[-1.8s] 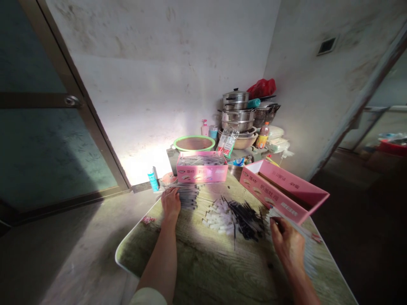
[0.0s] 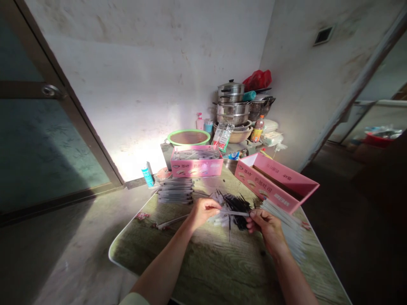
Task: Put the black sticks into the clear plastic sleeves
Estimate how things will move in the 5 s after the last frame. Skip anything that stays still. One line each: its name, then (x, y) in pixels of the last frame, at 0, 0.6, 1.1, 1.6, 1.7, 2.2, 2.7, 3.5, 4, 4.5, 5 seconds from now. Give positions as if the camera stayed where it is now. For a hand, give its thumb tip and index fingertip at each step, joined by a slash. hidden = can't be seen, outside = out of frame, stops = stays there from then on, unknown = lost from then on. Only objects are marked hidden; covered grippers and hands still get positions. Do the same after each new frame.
clear plastic pen sleeve: (234, 213) (235, 214) (234, 214) (233, 215) (234, 215) (229, 208) (234, 212) (225, 203) (232, 218) (251, 206) (291, 228)
left hand: (221, 212)/(221, 210) (219, 212)/(220, 212) (218, 213)/(219, 212) (218, 213)/(219, 213) (218, 213)/(219, 213) (214, 207)/(216, 207) (216, 210)/(217, 210) (211, 204)/(213, 204) (218, 214)/(219, 214) (214, 207)/(215, 206) (216, 210)/(220, 210)
right hand: (252, 212)/(251, 216) (250, 216)/(252, 222) (250, 215)/(249, 222) (249, 217)/(250, 224) (249, 218)/(251, 223) (245, 219)/(245, 218) (251, 213)/(253, 223) (254, 215)/(252, 218) (244, 218)/(244, 223) (263, 211)/(262, 218) (292, 227)/(292, 230)

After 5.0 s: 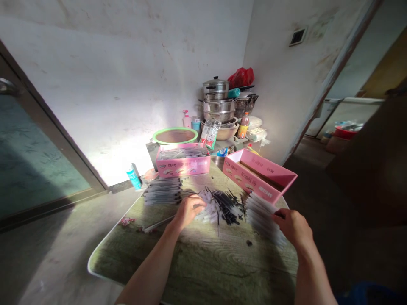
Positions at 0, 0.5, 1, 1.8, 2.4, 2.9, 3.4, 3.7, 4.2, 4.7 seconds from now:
clear plastic pen sleeve: (155, 226) (155, 226) (163, 221) (213, 217) (220, 213) (222, 205) stops
left hand: (203, 208)/(207, 207) (180, 190)/(183, 188) (152, 228)/(154, 226) (192, 221)/(194, 221) (202, 212)/(202, 211) (206, 203)/(205, 203) (204, 203)/(203, 204) stops
right hand: (273, 216)/(274, 219) (253, 205)/(255, 207) (245, 205)/(246, 206) (233, 208)/(230, 219) (237, 207)/(236, 221) (239, 204)/(239, 219) (236, 206)/(236, 216) (236, 204)/(236, 217) (235, 206)/(236, 217) (235, 208)/(236, 218)

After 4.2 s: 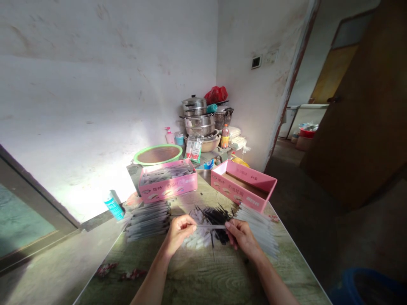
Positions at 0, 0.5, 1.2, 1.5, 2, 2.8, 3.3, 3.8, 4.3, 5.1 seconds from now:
clear plastic pen sleeve: (212, 226) (211, 227) (212, 229) (211, 230) (211, 230) (207, 223) (183, 214) (212, 223) (255, 213) hidden
left hand: (196, 226)/(195, 228) (195, 227)/(194, 229) (196, 229)/(196, 227) (197, 228)/(196, 230) (196, 228)/(196, 230) (191, 224)/(192, 227) (180, 217)/(179, 218) (197, 225)/(197, 225) (197, 226)/(201, 223) (150, 216)/(153, 210)
right hand: (227, 223)/(229, 234) (227, 225)/(230, 235) (226, 229)/(228, 233) (225, 230)/(228, 232) (226, 227)/(227, 237) (223, 231)/(223, 231) (241, 216)/(242, 225) (229, 223)/(227, 232) (260, 217)/(259, 217) (248, 217)/(248, 217)

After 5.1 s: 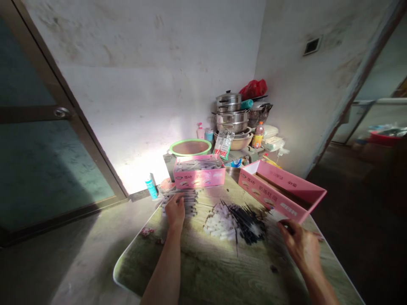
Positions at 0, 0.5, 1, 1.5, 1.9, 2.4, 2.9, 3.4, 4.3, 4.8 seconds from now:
clear plastic pen sleeve: hidden (177, 203) (189, 202) (238, 227) (241, 225) (240, 224) (238, 225) (237, 225) (233, 220) (237, 226)
left hand: (181, 199)/(183, 195) (174, 206)/(175, 202) (187, 205)/(189, 203) (222, 224)/(224, 223) (223, 224)/(226, 221) (222, 223)/(224, 221) (221, 223)/(223, 222) (221, 223)/(222, 222) (216, 220)/(219, 218) (219, 223)/(221, 222)

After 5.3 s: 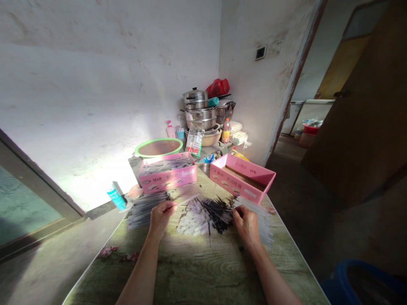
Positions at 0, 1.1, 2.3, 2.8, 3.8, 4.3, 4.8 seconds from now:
clear plastic pen sleeve: (185, 200) (257, 209) hidden hidden hidden hidden hidden
clear plastic pen sleeve: hidden hidden (146, 213) (158, 211) (209, 218) stops
left hand: (175, 208)/(176, 205) (192, 218)/(197, 216) (142, 215)/(143, 213) (156, 213)/(157, 211) (193, 222)/(195, 218) stops
right hand: (235, 211)/(234, 215) (260, 208)/(259, 211) (241, 207)/(242, 210) (236, 207)/(239, 213) (223, 213)/(226, 224) stops

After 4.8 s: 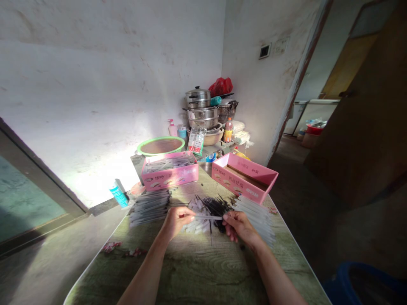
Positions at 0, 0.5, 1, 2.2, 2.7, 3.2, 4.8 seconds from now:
clear plastic pen sleeve: (209, 218) (209, 219) (204, 212) (207, 211) (251, 202) hidden hidden
left hand: (194, 218)/(195, 217) (194, 218)/(195, 218) (189, 215)/(190, 214) (192, 214)/(193, 213) (195, 215)/(199, 213) (191, 210)/(194, 208) unknown
right hand: (224, 214)/(226, 223) (222, 219)/(224, 222) (227, 215)/(230, 219) (225, 215)/(227, 222) (254, 206)/(254, 211) unknown

